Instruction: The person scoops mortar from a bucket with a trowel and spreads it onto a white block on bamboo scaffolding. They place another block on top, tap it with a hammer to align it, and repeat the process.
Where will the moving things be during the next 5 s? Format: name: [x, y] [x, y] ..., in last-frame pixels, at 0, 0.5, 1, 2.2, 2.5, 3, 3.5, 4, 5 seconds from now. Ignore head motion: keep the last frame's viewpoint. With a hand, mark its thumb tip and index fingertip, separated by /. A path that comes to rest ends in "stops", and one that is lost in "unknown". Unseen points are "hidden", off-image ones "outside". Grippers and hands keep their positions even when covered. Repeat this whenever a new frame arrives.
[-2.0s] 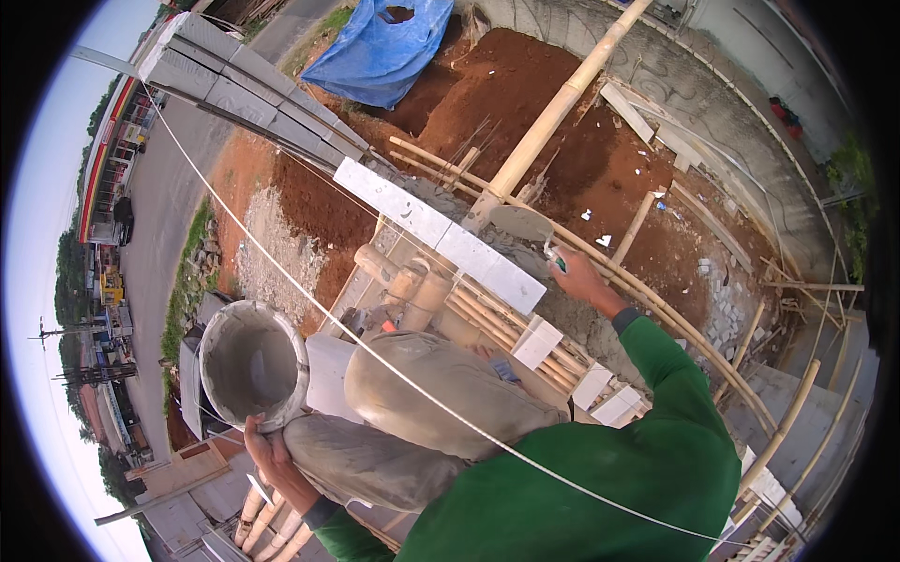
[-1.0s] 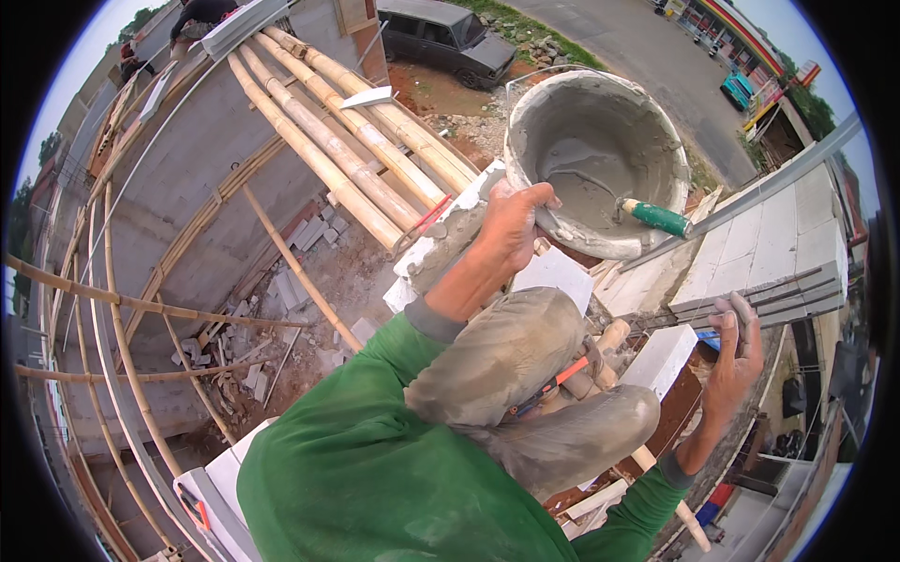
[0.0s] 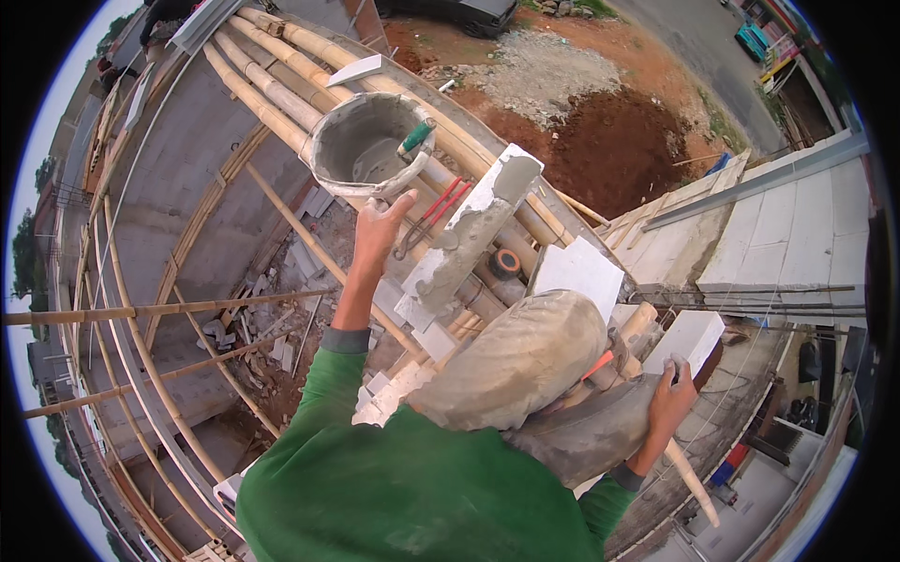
white block with mortared edge and broken end: [472, 232] [480, 229] [501, 188] [728, 469] [725, 434] [698, 392] [692, 380] [685, 372] [691, 385]
left hand: [410, 194]/[385, 197] [491, 250]/[443, 207] [462, 169]/[434, 129] [669, 357]/[653, 334] [657, 379]/[645, 351] [644, 383]/[647, 363] [636, 376]/[642, 358] [642, 386]/[650, 362] [653, 432]/[671, 411]
right hand: [672, 366]/[675, 356] [674, 368]/[680, 358] [600, 346]/[624, 300] [724, 495]/[739, 493] [716, 437]/[742, 438] [689, 394]/[713, 389] [680, 380]/[702, 374] [687, 377]/[694, 380] [690, 392]/[688, 387]

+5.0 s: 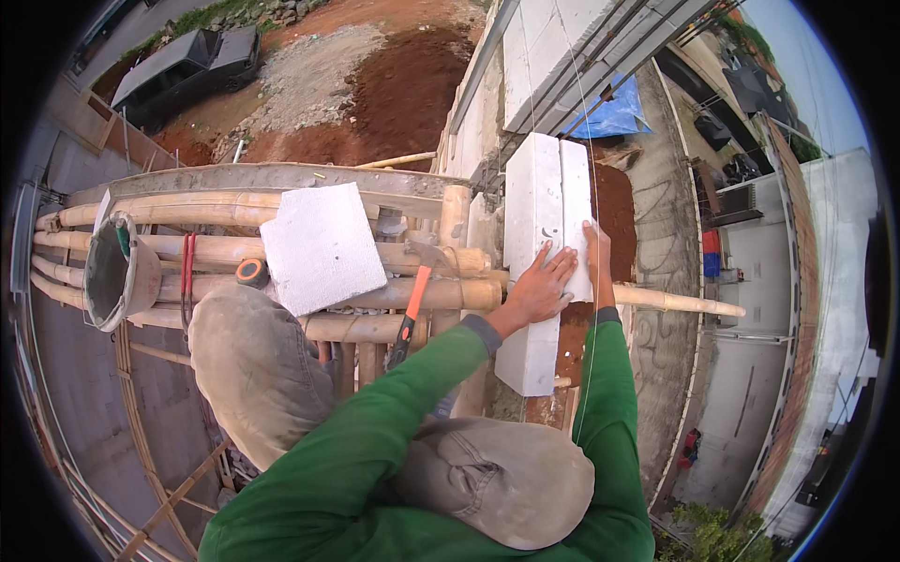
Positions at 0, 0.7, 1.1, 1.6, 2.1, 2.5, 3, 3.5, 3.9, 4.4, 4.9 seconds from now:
orange-handled claw hammer: [413, 302] [413, 302] [413, 285] [623, 269] [617, 240] [596, 225] [597, 226] [599, 227] [632, 276] [615, 308] [613, 250]
left hand: [572, 296]/[574, 260] [569, 290]/[572, 253] [566, 289]/[570, 252] [561, 279]/[570, 254] [560, 275]/[566, 255] [557, 232]/[545, 200] [548, 219]/[515, 184] [548, 220]/[571, 210] [548, 217]/[576, 209] [550, 218]/[577, 209] [540, 220]/[575, 209]
right hand: [586, 225]/[580, 222] [408, 282]/[418, 286] [408, 264]/[410, 272] [554, 256]/[553, 261] [599, 225]/[601, 221] [572, 218]/[572, 217] [573, 221]/[572, 219] [573, 216]/[570, 216] [614, 272]/[604, 281] [597, 307]/[586, 322] [589, 241]/[593, 253]

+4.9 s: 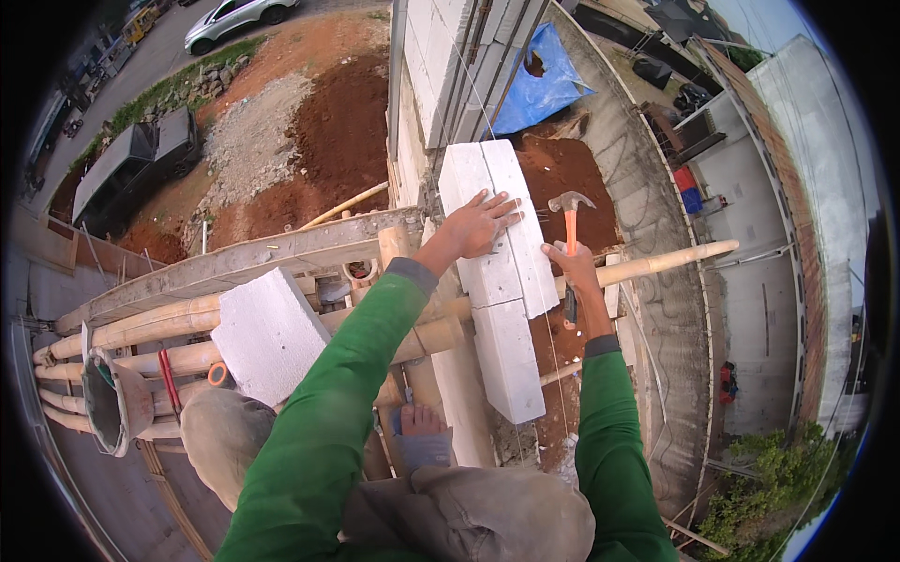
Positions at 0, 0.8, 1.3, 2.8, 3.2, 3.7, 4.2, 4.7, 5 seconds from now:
orange-handled claw hammer: [571, 247] [549, 233] [548, 234] [567, 238] [557, 255] [559, 259] [560, 263] [564, 233] [552, 203]
left hand: [487, 238]/[520, 214] [502, 248]/[455, 227] [502, 249]/[456, 229] [528, 274]/[520, 238] stops
right hand: [545, 243]/[555, 253] [529, 231]/[527, 232] [526, 229]/[525, 233] [560, 228]/[559, 240] [548, 246]/[540, 241] [545, 249]/[543, 240] [549, 258]/[543, 250] [560, 233]/[559, 225] [553, 214]/[556, 196]

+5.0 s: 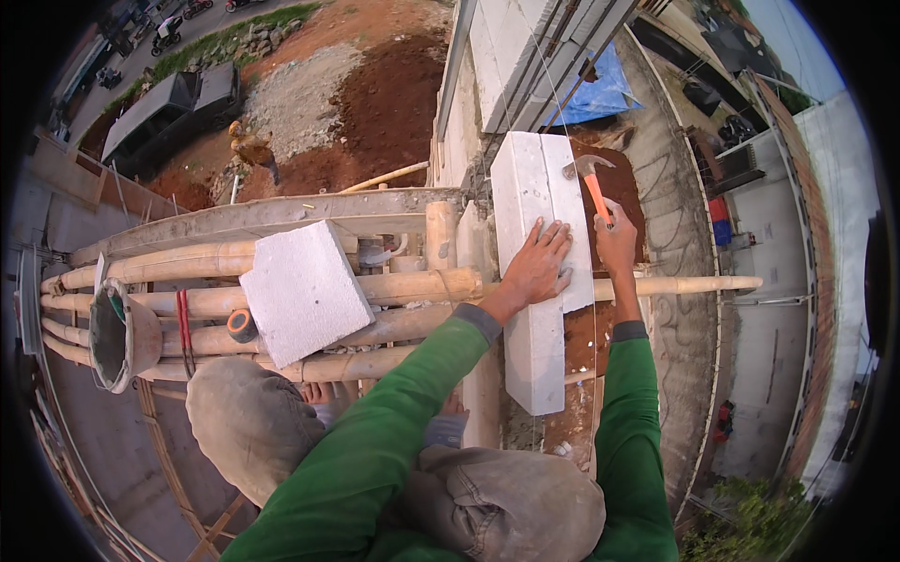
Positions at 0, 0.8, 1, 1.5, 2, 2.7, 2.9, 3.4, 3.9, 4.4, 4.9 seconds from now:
white block with mortared edge and broken end: [570, 219] [564, 198] [564, 198] [569, 218] stops
orange-handled claw hammer: [600, 205] [536, 221] [538, 221] [602, 202] [602, 218] [627, 262] [632, 236] [615, 250] [617, 243] stops
right hand: [600, 216]/[605, 200] [540, 235]/[523, 213] [540, 237]/[527, 214] [598, 222]/[605, 192] [597, 236]/[604, 210] [625, 280]/[636, 256] [627, 252]/[640, 227] [608, 245]/[612, 232] [601, 243]/[603, 238] [583, 246]/[584, 239] [589, 239]/[590, 234]

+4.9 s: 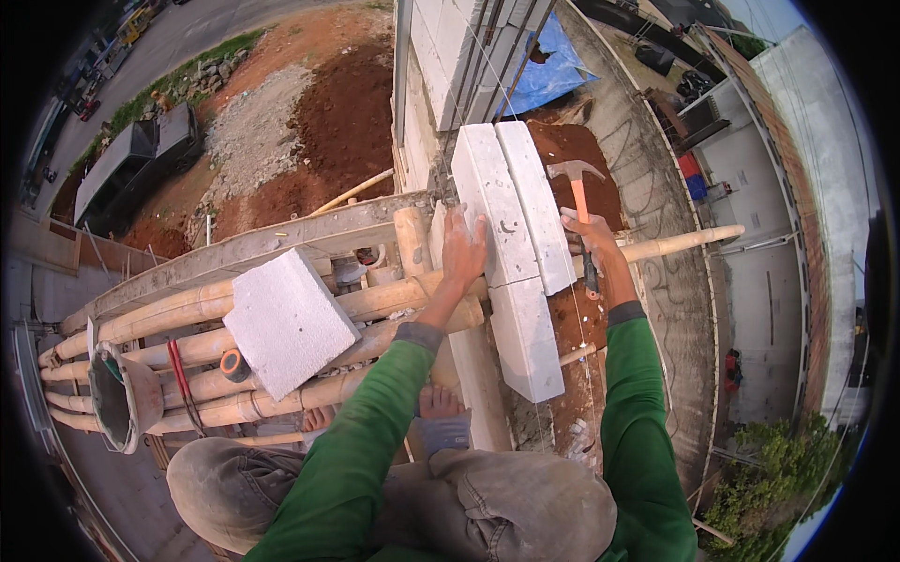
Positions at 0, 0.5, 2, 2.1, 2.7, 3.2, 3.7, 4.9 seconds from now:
white block with mortared edge and broken end: [537, 205] [537, 206] [509, 217] stops
orange-handled claw hammer: [582, 219] [582, 218] [642, 165] [631, 187] [604, 270] [565, 254] [563, 243] [546, 249]
left hand: [480, 217]/[462, 206] [502, 226]/[471, 222] [549, 236]/[489, 220] [546, 237]/[492, 226] [531, 242]/[457, 231] [516, 240]/[474, 225] [509, 240]/[490, 223] [516, 241]/[491, 222]
right hand: [560, 218]/[561, 213] [559, 219]/[558, 214] [609, 163]/[614, 175] [612, 180]/[617, 198] [592, 266]/[596, 276] [560, 252]/[564, 256] [563, 244]/[565, 230] [536, 243]/[533, 246]

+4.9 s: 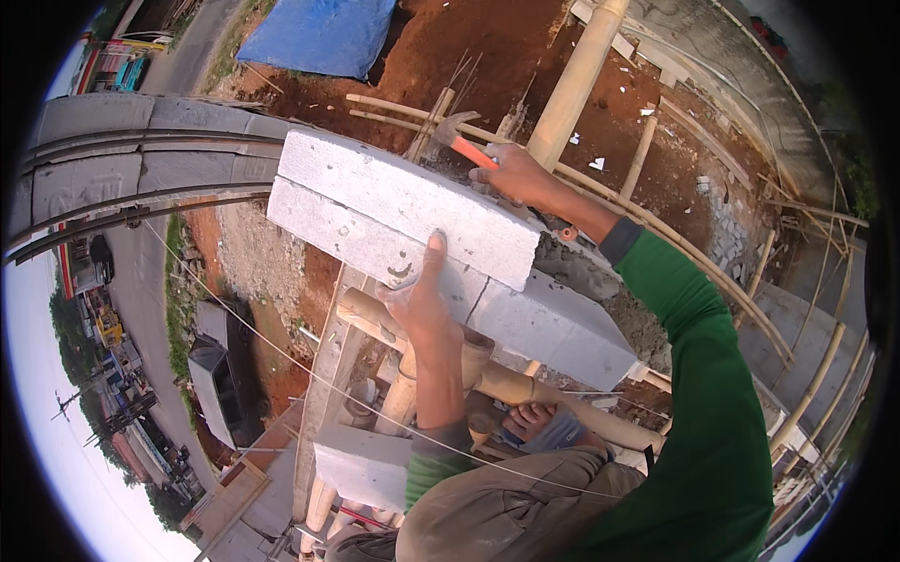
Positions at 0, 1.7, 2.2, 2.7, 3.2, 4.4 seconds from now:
white block with mortared edge and broken end: [411, 204] [415, 165] [404, 166] [400, 173] [398, 170] [368, 287]
orange-handled claw hammer: [492, 166] [471, 143] [454, 142] [447, 149] [446, 147] [419, 105]
left hand: [435, 242]/[400, 237] [416, 250]/[413, 238] [434, 275]/[413, 249] [421, 287]/[410, 259] [411, 296]/[413, 269] [360, 341]/[378, 316]
right hand: [475, 176]/[478, 176] [439, 172]/[459, 150] [424, 178]/[445, 143] [420, 184]/[441, 146] [415, 182]/[439, 147] [364, 147]/[437, 141]

